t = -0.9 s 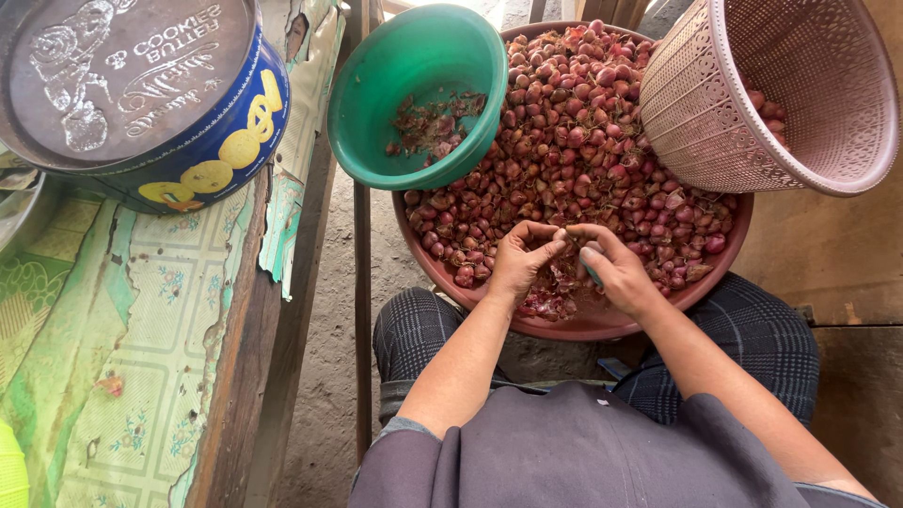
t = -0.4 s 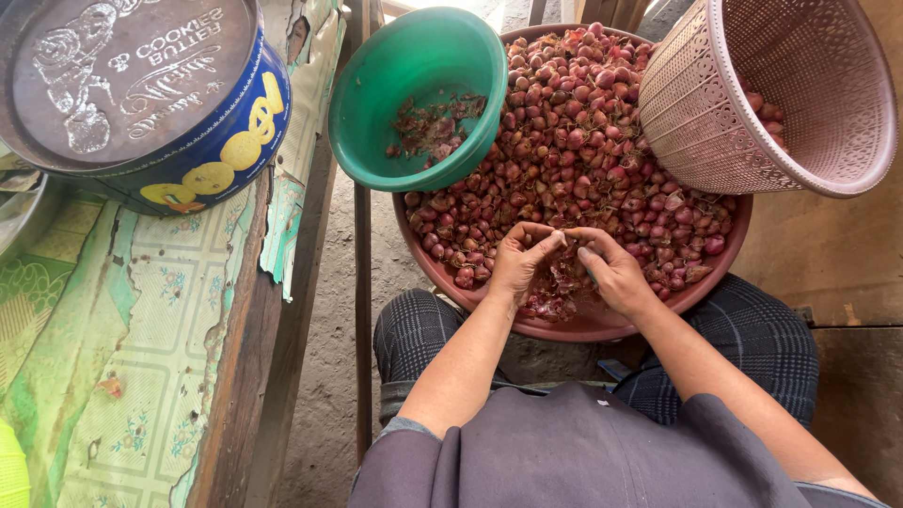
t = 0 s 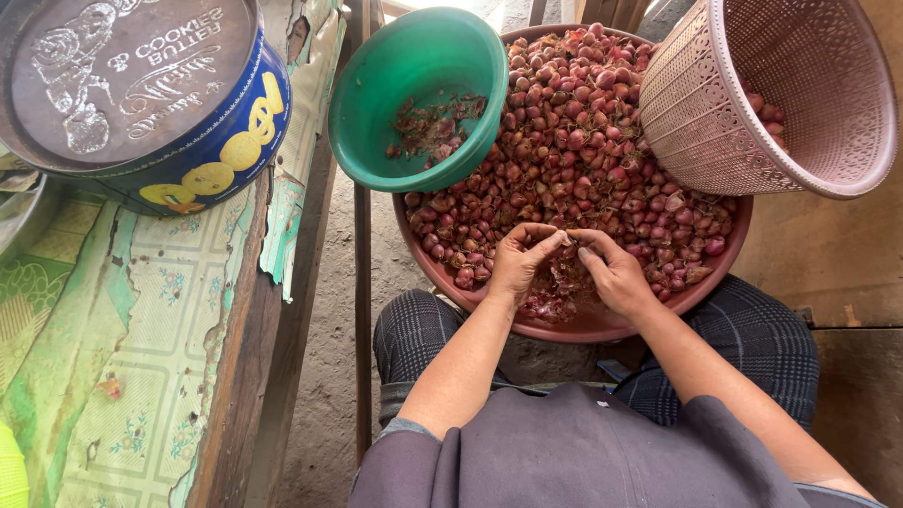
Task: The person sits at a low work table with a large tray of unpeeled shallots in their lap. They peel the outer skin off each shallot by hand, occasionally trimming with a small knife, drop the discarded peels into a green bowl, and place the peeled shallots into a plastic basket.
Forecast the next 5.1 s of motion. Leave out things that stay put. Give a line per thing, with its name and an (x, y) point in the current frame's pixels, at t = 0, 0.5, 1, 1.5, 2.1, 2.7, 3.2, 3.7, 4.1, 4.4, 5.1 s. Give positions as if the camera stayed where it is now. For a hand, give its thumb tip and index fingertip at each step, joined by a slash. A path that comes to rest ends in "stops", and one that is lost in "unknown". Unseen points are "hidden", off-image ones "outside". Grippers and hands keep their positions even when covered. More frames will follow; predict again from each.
small knife with teal handle: (587, 264) (594, 265) (587, 268) (596, 265) (589, 257) (605, 254) (597, 251) (601, 252) (584, 256) (605, 240) (592, 259)
left hand: (554, 237)/(552, 229) (555, 242)/(553, 229) (554, 238)/(548, 231) (555, 242)/(552, 227) (544, 239)/(540, 226) (544, 276)/(544, 265) (551, 277)/(559, 268) (570, 284)/(577, 268) (566, 247)/(565, 247) (560, 242)/(558, 237) (560, 244)/(554, 236)
right hand: (583, 250)/(571, 232) (589, 251)/(574, 230) (582, 254)/(568, 233) (590, 248)/(575, 233) (588, 251)/(577, 233) (585, 262)/(586, 245) (582, 259)/(583, 245) (587, 259)/(583, 245) (567, 260)/(570, 245) (585, 247)/(586, 233) (587, 252)/(577, 232)

